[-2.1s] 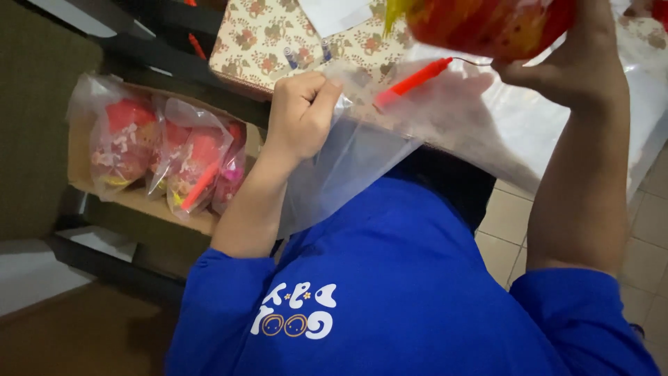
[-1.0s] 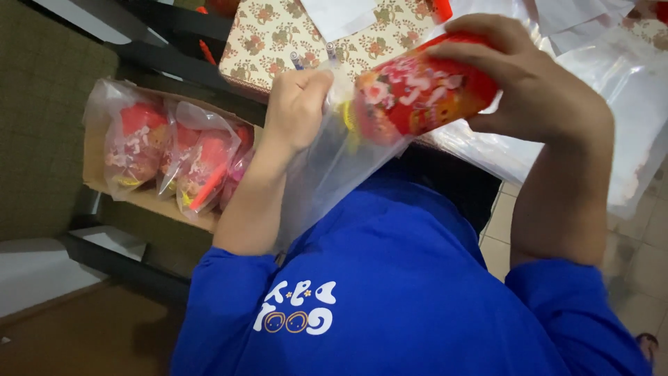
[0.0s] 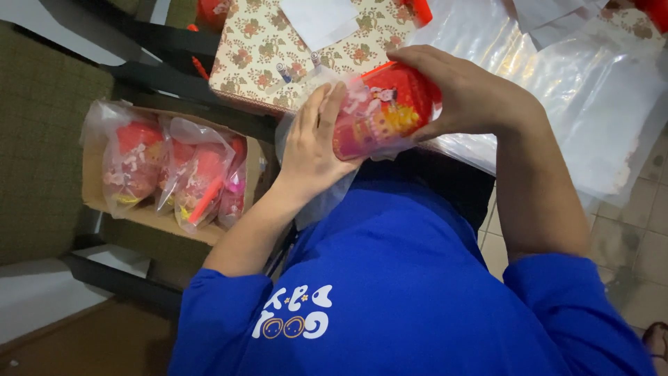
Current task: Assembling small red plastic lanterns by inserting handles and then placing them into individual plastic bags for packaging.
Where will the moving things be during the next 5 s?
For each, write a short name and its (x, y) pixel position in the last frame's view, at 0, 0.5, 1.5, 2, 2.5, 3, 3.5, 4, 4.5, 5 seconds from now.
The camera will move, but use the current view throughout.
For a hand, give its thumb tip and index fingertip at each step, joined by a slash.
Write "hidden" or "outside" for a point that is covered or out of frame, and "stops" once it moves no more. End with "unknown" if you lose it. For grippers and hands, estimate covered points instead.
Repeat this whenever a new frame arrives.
red plastic lantern: (378, 111) (371, 128) (365, 126) (374, 123) (370, 119) (363, 147) (346, 160) (335, 151) (321, 152) (328, 155)
clear plastic bag: (339, 157) (335, 144) (321, 137) (331, 142) (329, 141) (316, 139) (319, 152) (311, 139) (323, 142) (330, 143)
red lantern handle stick: (376, 70) (376, 70) (388, 73) (345, 92) (345, 95) (319, 133) (303, 151) (290, 146) (266, 162) (276, 166)
left hand: (369, 157)/(339, 89) (359, 171)/(332, 124) (353, 157)/(311, 102) (339, 141)/(339, 90) (354, 152)/(335, 102) (375, 168)/(320, 143) (362, 178)/(299, 172) (363, 215)/(294, 178) (274, 132)/(274, 83) (276, 125)/(272, 120)
right hand: (414, 146)/(392, 55) (431, 65)/(430, 47) (426, 69)/(426, 52) (383, 77)/(372, 68) (428, 45)/(424, 5) (382, 106)/(373, 65) (369, 130)/(356, 112) (372, 123)/(370, 87) (392, 105)/(403, 91) (397, 99)/(404, 105)

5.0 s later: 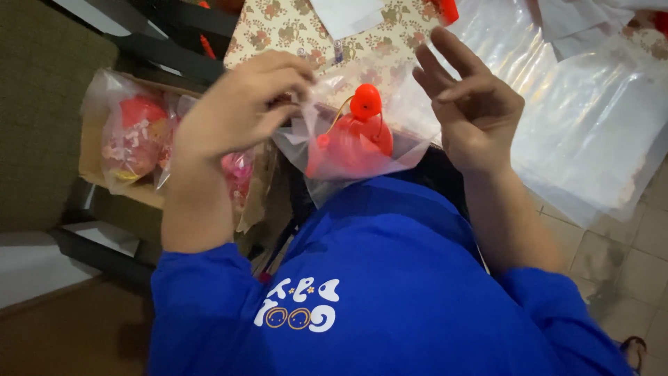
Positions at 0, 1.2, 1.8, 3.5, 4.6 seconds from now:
red plastic lantern: (357, 147) (375, 138) (376, 133) (398, 129) (402, 130)
clear plastic bag: (360, 136) (378, 126) (380, 107) (398, 79) (409, 70)
red lantern handle stick: (317, 153) (322, 139) (338, 137) (356, 157) (365, 156)
left hand: (306, 112)/(302, 107) (289, 113)/(289, 109) (277, 113)/(277, 109) (282, 3)/(283, 16) outside
right hand: (433, 98)/(442, 103) (477, 135)/(493, 122) (524, 61)/(490, 45) (532, 49)/(527, 57) (481, 85)/(449, 84)

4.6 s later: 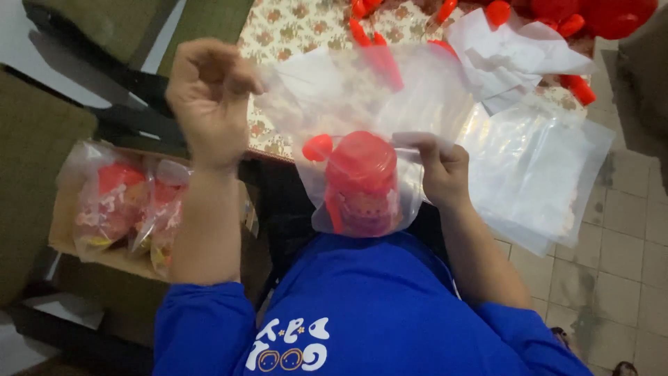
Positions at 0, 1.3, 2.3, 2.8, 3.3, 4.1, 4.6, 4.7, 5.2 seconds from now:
red plastic lantern: (362, 184) (362, 183) (366, 192) (370, 194) (371, 195) (366, 202) (307, 187) (268, 181) (136, 103)
clear plastic bag: (362, 136) (359, 142) (366, 147) (365, 155) (377, 181) (364, 200) (304, 184) (267, 178) (134, 109)
left hand: (242, 68)/(242, 58) (321, 142)/(329, 141) (321, 132)/(328, 141) (326, 148)/(325, 154) (328, 144)/(338, 155) (353, 231)/(325, 175) (310, 235)/(293, 190) (281, 235)/(262, 191) (134, 188)/(79, 127)
right hand: (424, 143)/(399, 142) (425, 138)/(407, 129) (431, 136)/(409, 138) (427, 153)/(423, 166) (440, 161)/(424, 173) (389, 224)/(393, 149) (334, 167)/(332, 132) (297, 151)/(295, 128) (233, 94)/(219, 84)

